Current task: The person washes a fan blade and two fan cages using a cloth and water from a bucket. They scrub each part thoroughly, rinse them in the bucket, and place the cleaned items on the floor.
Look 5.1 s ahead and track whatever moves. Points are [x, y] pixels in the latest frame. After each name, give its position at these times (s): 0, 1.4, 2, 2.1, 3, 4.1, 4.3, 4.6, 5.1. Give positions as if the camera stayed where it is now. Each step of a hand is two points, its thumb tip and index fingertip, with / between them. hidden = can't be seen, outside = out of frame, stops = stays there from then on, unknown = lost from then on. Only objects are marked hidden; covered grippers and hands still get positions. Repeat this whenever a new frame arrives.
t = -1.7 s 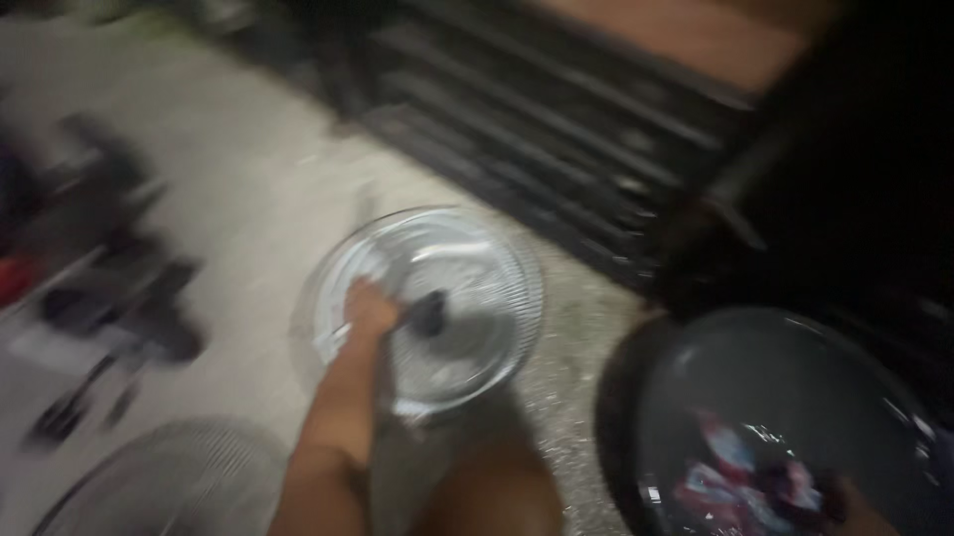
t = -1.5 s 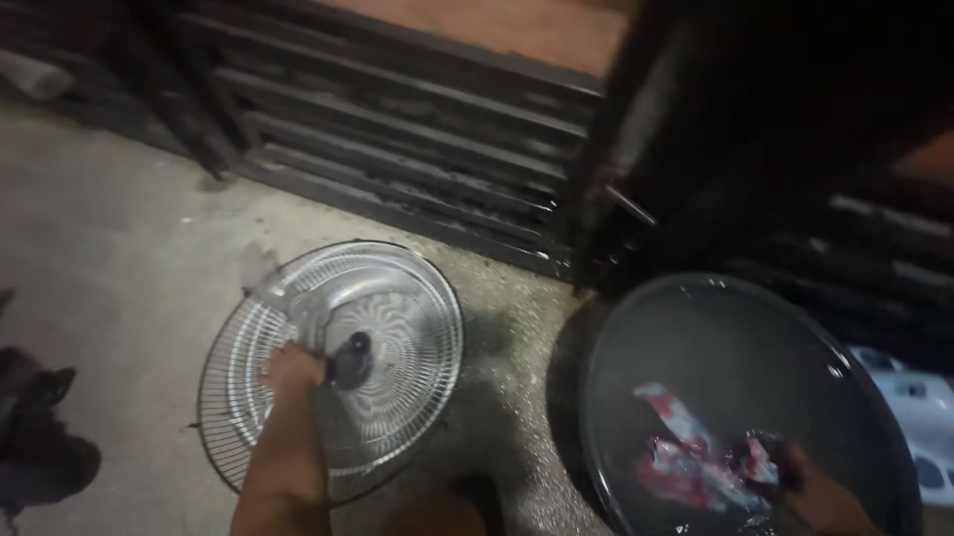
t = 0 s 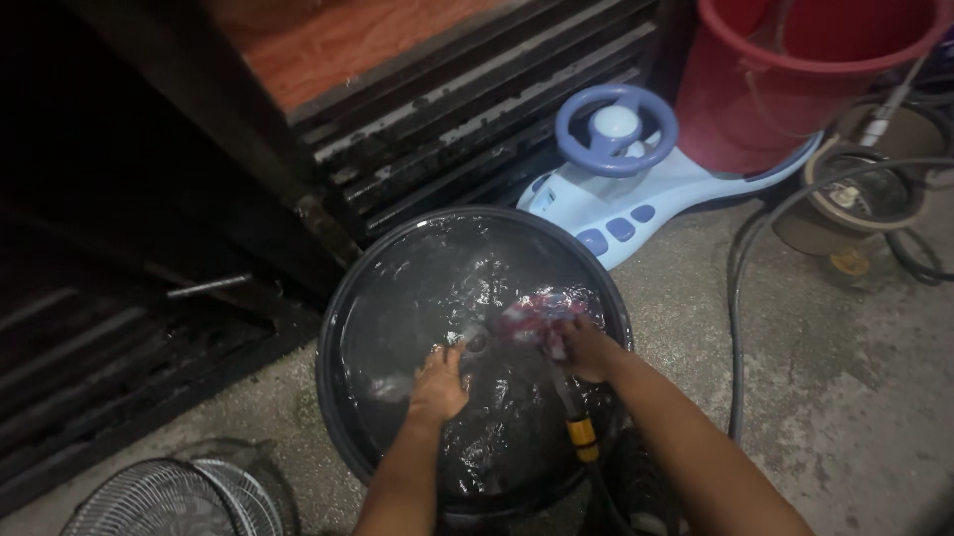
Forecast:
clear plastic fan blade: [474, 342] [467, 334] [436, 323] [418, 319] [321, 412] [269, 390] [298, 399] [258, 422] [236, 429]
red, white and blue cloth: [543, 319] [564, 327] [576, 349] [570, 343] [381, 422] [460, 315] [379, 353] [379, 390] [470, 331]
left hand: [464, 380]/[454, 345] [468, 331]/[445, 329] [441, 325]/[416, 336] [425, 320]/[397, 303] [347, 423]/[286, 415] [211, 413]/[269, 370] [246, 411]/[276, 369] [212, 431]/[235, 386] [191, 448]/[214, 403]
right hand: [553, 366]/[545, 327] [535, 321]/[545, 317] [575, 360]/[572, 352] [548, 318]/[549, 333] [406, 447]/[373, 392] [469, 306]/[467, 269] [372, 350]/[365, 311] [402, 337]/[394, 309] [495, 276]/[488, 255]

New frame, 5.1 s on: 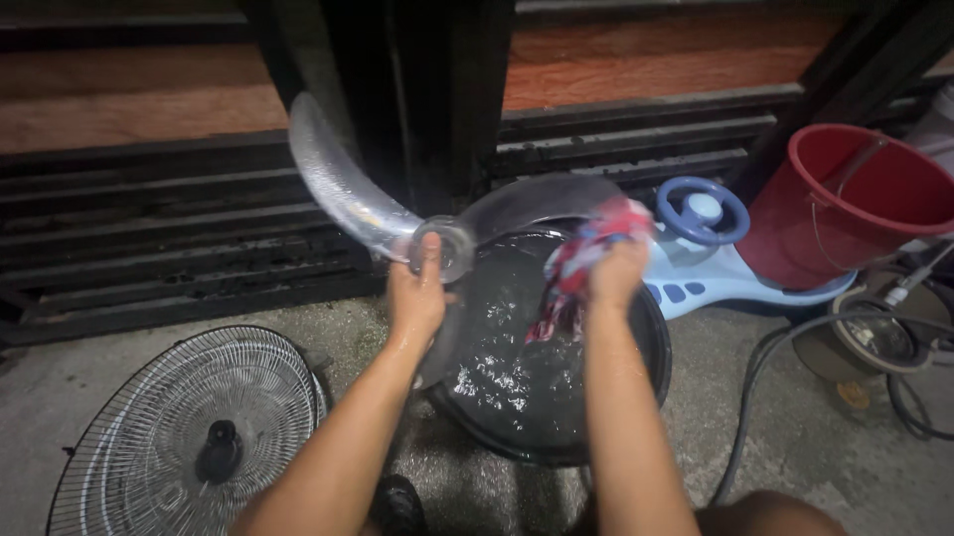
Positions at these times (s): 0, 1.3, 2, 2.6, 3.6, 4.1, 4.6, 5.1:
clear plastic fan blade: [441, 249] [470, 238] [432, 253] [447, 271] [460, 316] [463, 270] [493, 281] [469, 274]
red, white and blue cloth: [590, 259] [571, 351] [685, 251] [574, 195] [562, 310] [600, 286] [526, 261] [615, 197]
left hand: [430, 238]/[422, 235] [467, 262]/[456, 229] [422, 249]/[415, 228] [519, 314]/[510, 283] [473, 325]/[468, 289] [470, 280]/[447, 244] [500, 288]/[472, 261] [475, 284]/[461, 251]
right hand: [626, 222]/[625, 208] [563, 334]/[558, 342] [732, 186]/[722, 195] [558, 201]/[577, 154] [575, 288]/[577, 282] [620, 267]/[606, 262] [524, 256]/[525, 243] [624, 176]/[636, 160]

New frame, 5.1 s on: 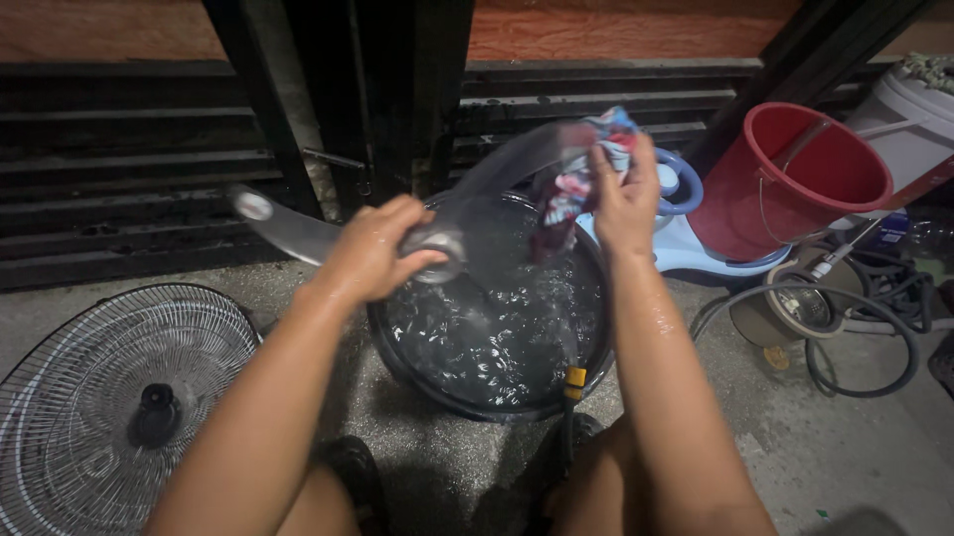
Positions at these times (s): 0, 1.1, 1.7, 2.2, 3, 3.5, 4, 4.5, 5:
clear plastic fan blade: [435, 250] [393, 259] [418, 270] [465, 269] [411, 290] [365, 249] [422, 296] [395, 276] [441, 256]
red, white and blue cloth: [586, 171] [493, 347] [552, 291] [491, 303] [532, 233] [473, 291] [513, 263] [556, 223] [472, 238]
left hand: [441, 261]/[426, 225] [400, 259]/[401, 229] [415, 276]/[448, 213] [464, 264]/[478, 226] [436, 303]/[413, 263] [451, 272]/[446, 273] [436, 306]/[423, 268] [411, 292]/[393, 257] [458, 265]/[448, 229]
right hand: [597, 150]/[609, 133] [488, 375]/[490, 358] [550, 262]/[543, 273] [480, 284]/[488, 249] [570, 239]/[555, 196] [483, 283]/[471, 255] [527, 258]/[510, 238] [569, 231]/[560, 211] [469, 224]/[460, 197]

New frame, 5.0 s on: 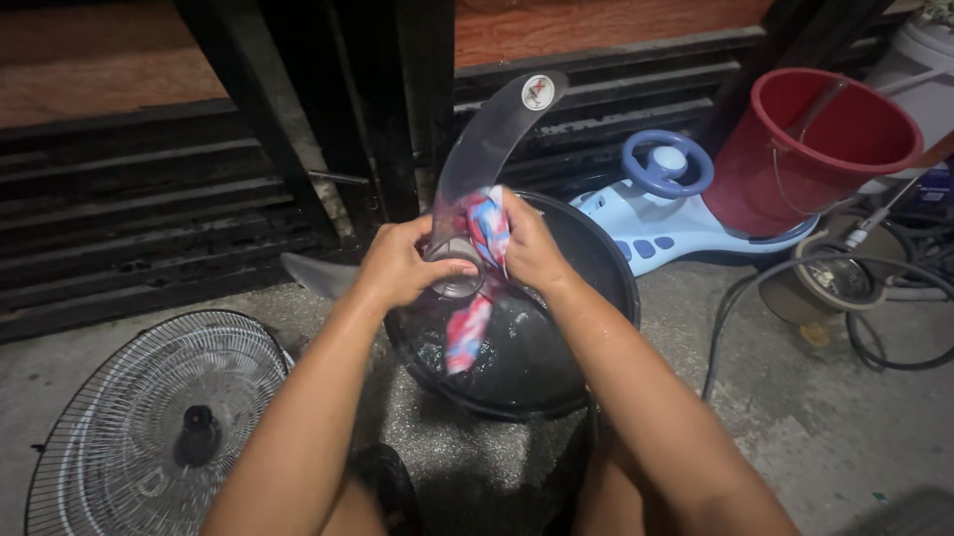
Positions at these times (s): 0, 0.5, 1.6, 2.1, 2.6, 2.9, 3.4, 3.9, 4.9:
clear plastic fan blade: [455, 265] [439, 269] [461, 256] [502, 298] [512, 299] [503, 289] [439, 234] [466, 223] [471, 243]
red, white and blue cloth: [486, 246] [562, 175] [581, 288] [562, 284] [575, 287] [592, 288] [612, 257] [597, 192] [499, 215]
left hand: [471, 273]/[461, 238] [451, 284]/[443, 248] [459, 260]/[458, 222] [500, 286]/[491, 281] [508, 297]/[498, 281] [504, 310]/[494, 268] [452, 247]/[449, 225] [432, 218]/[475, 225] [465, 189]/[495, 198]
right hand: [482, 232]/[472, 207] [576, 171]/[570, 130] [602, 264]/[593, 253] [592, 306]/[583, 281] [572, 339]/[573, 329] [587, 315]/[593, 315] [644, 178]/[639, 187] [585, 220]/[594, 199] [515, 257]/[495, 238]

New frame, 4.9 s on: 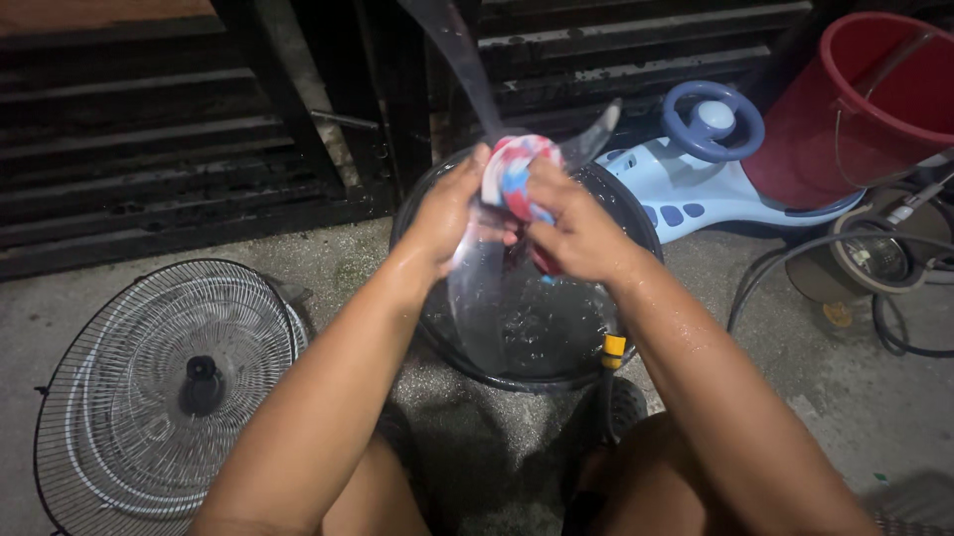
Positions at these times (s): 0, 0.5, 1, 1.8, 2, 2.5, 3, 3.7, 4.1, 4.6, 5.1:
clear plastic fan blade: [483, 208] [499, 198] [499, 161] [504, 176] [501, 176] [504, 196] [494, 165] [524, 162] [511, 163] [515, 161] [517, 179]
red, white and blue cloth: [517, 179] [548, 205] [538, 215] [537, 183] [533, 194] [550, 212] [533, 220] [568, 189] [558, 190] [557, 200] [571, 216]
left hand: [480, 146]/[512, 157] [488, 160]/[511, 168] [473, 162]/[498, 163] [495, 173]/[518, 169] [502, 186]/[512, 172] [491, 187]/[515, 182] [465, 173]/[484, 136] [531, 215]/[485, 127] [526, 214]/[463, 133] [521, 216]/[474, 121] [537, 222]/[492, 118]
right hand: [533, 228]/[511, 205] [581, 236]/[568, 216] [538, 240]/[511, 199] [550, 219]/[548, 202] [549, 231]/[543, 217] [557, 232]/[541, 210] [532, 266]/[518, 220] [565, 217]/[556, 206] [548, 226]/[538, 199] [559, 225]/[543, 209] [589, 234]/[571, 225]

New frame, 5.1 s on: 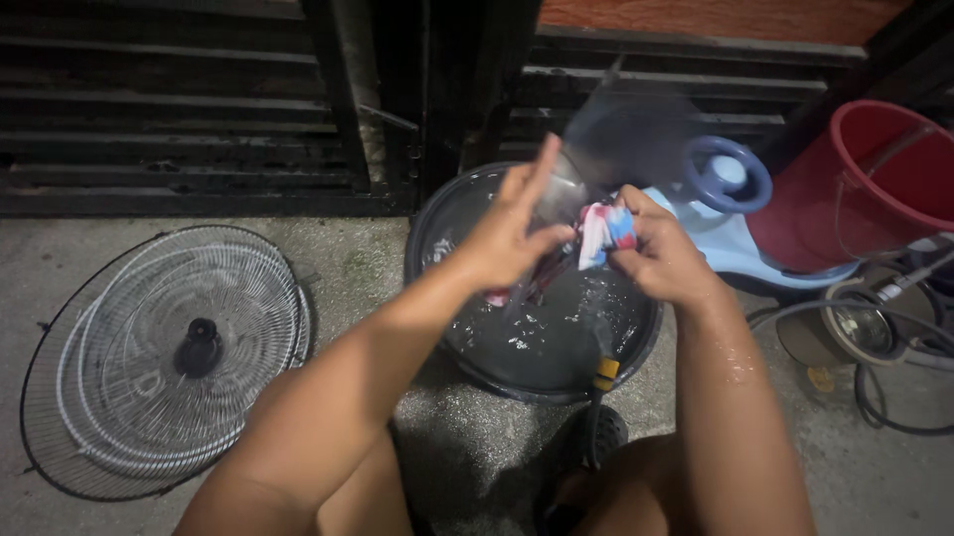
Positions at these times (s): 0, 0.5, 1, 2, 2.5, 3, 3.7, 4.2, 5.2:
clear plastic fan blade: [562, 191] [541, 167] [544, 171] [506, 211] [546, 223] [588, 255] [581, 246] [566, 243] [557, 229]
red, white and blue cloth: [601, 234] [613, 226] [632, 236] [602, 289] stops
grey hose with yellow connector: [605, 374] [605, 374] [605, 374] [598, 379] [643, 344] [651, 277] [626, 242] [594, 237] [581, 235]
left hand: [571, 233]/[551, 132] [528, 212]/[531, 142] [517, 201]/[535, 154] [506, 223]/[503, 211] [542, 243]/[535, 221] [579, 268]/[567, 249] [571, 267]/[555, 247] [565, 264]/[553, 239] [551, 248]/[549, 226]
right hand: [614, 253]/[599, 242] [617, 264]/[609, 245] [657, 236]/[660, 221] [578, 357]/[590, 353] [633, 346]/[630, 339] [644, 276]/[647, 266] [626, 234]/[631, 240] [595, 233]/[600, 240] [583, 236]/[585, 241]

